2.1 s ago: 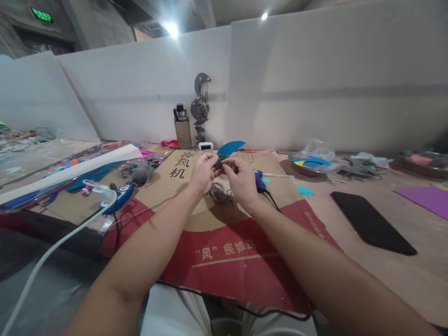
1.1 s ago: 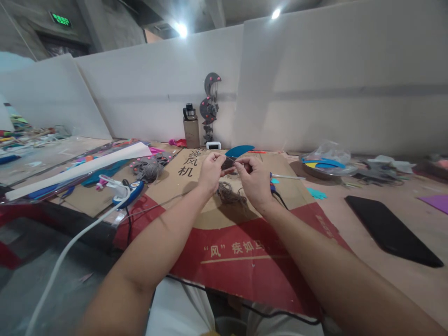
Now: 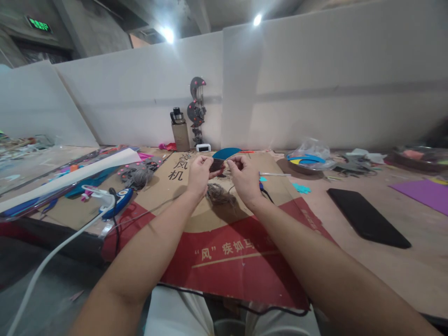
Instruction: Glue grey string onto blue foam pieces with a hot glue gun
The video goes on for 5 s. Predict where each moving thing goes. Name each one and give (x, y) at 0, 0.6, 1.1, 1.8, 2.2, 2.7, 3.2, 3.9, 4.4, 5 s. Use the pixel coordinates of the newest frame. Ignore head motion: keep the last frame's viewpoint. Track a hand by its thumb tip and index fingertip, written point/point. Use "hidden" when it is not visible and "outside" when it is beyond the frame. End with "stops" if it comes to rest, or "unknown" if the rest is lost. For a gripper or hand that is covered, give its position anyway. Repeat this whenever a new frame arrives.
left hand: (214, 157)/(212, 160) (216, 158)/(213, 161) (216, 159)/(217, 161) (227, 174)/(231, 168) (223, 167)/(225, 169) (221, 163)/(220, 164) (218, 165)/(217, 169) (216, 158)/(215, 159) (217, 159)/(215, 160) (219, 160)/(219, 160)

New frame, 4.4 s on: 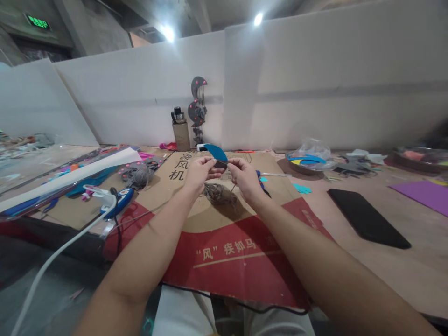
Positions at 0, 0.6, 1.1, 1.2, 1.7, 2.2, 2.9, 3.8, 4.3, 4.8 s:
blue foam crescent: (219, 156) (223, 155) (210, 154) (208, 153) (200, 151) (205, 153) (206, 155) (209, 154) (207, 153) (206, 154)
blue hot glue gun: (259, 177) (259, 177) (259, 177) (259, 177) (259, 177) (250, 170) (228, 163) (228, 167) (229, 167) (241, 173)
left hand: (218, 159)/(216, 160) (220, 160)/(220, 160) (208, 157)/(208, 156) (206, 156)/(205, 155) (199, 155)/(199, 156) (203, 157)/(203, 157) (204, 159)/(204, 160) (210, 160)/(210, 162) (206, 158)/(207, 159) (203, 157)/(203, 157)
right hand: (228, 164)/(227, 162) (229, 162)/(227, 163) (221, 170)/(222, 164) (222, 169)/(220, 168) (223, 170)/(224, 180) (247, 179)/(249, 177) (226, 172)/(228, 167) (228, 175)/(229, 168) (230, 175)/(230, 168) unknown

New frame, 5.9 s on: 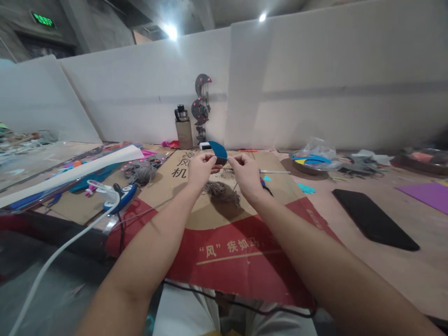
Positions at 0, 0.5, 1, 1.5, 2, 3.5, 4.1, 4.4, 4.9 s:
blue foam crescent: (220, 153) (221, 153) (222, 153) (221, 154) (224, 156) (228, 153) (230, 153) (215, 148) (213, 147)
blue hot glue gun: (262, 181) (262, 181) (262, 181) (262, 181) (262, 181) (262, 181) (262, 181) (262, 181) (247, 173)
left hand: (217, 157)/(217, 158) (218, 157)/(217, 158) (218, 158)/(218, 159) (218, 160)/(215, 159) (232, 173)/(224, 164) (221, 157)/(219, 159) (224, 157)/(223, 159) (211, 153)/(210, 154) (209, 155)/(207, 153)
right hand: (229, 157)/(229, 161) (231, 157)/(229, 160) (229, 158)/(229, 163) (228, 157)/(230, 164) (231, 160)/(229, 164) (229, 161)/(230, 161) (228, 156)/(231, 163) (224, 161)/(226, 162) (245, 166)/(250, 165)

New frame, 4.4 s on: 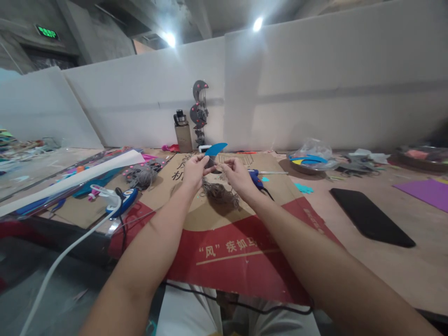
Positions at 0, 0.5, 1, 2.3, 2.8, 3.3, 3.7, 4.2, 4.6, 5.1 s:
blue hot glue gun: (254, 177) (244, 175) (250, 160) hidden (232, 167) (235, 168) (239, 170) (240, 177) (254, 181) (254, 181)
left hand: (210, 156)/(209, 157) (208, 158)/(206, 156) (207, 159)/(202, 158) (215, 164)/(209, 162) (215, 162)/(209, 160) (211, 161)/(206, 159) (212, 160)/(206, 159) (217, 162)/(211, 160) (214, 160)/(210, 157) (213, 159)/(210, 160)
right hand: (222, 164)/(224, 164) (244, 167)/(248, 166) (252, 171)/(251, 169) unknown

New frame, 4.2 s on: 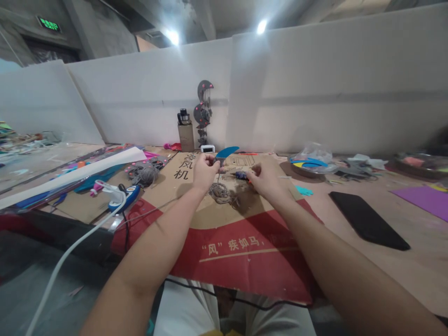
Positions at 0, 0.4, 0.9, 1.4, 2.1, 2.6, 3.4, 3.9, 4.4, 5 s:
blue hot glue gun: (244, 176) (261, 181) stops
right hand: (246, 172)/(251, 171) (215, 165)/(223, 160) (224, 164)/(222, 162) (225, 165)/(222, 163) (231, 159)/(230, 161) (233, 158)/(230, 159) (230, 157)/(233, 162) (229, 157)/(231, 163) (227, 160)/(225, 162) (229, 161)/(230, 157)

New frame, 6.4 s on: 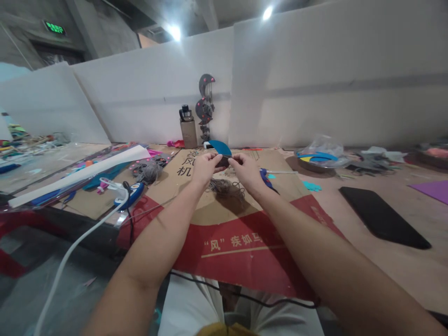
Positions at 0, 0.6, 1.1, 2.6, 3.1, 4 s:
blue foam crescent: (223, 151) (224, 150) (201, 146) (210, 147) (211, 148) (213, 148)
blue hot glue gun: (264, 176) (264, 176) (264, 176) hidden (240, 153) (233, 161)
left hand: (222, 155)/(223, 157) (225, 154)/(224, 157) (201, 149)/(202, 150) (211, 151)/(210, 154) (213, 153)/(212, 155) (215, 155)/(215, 157)
right hand: (230, 158)/(229, 161) (232, 155)/(231, 161) (217, 173)/(218, 181) unknown

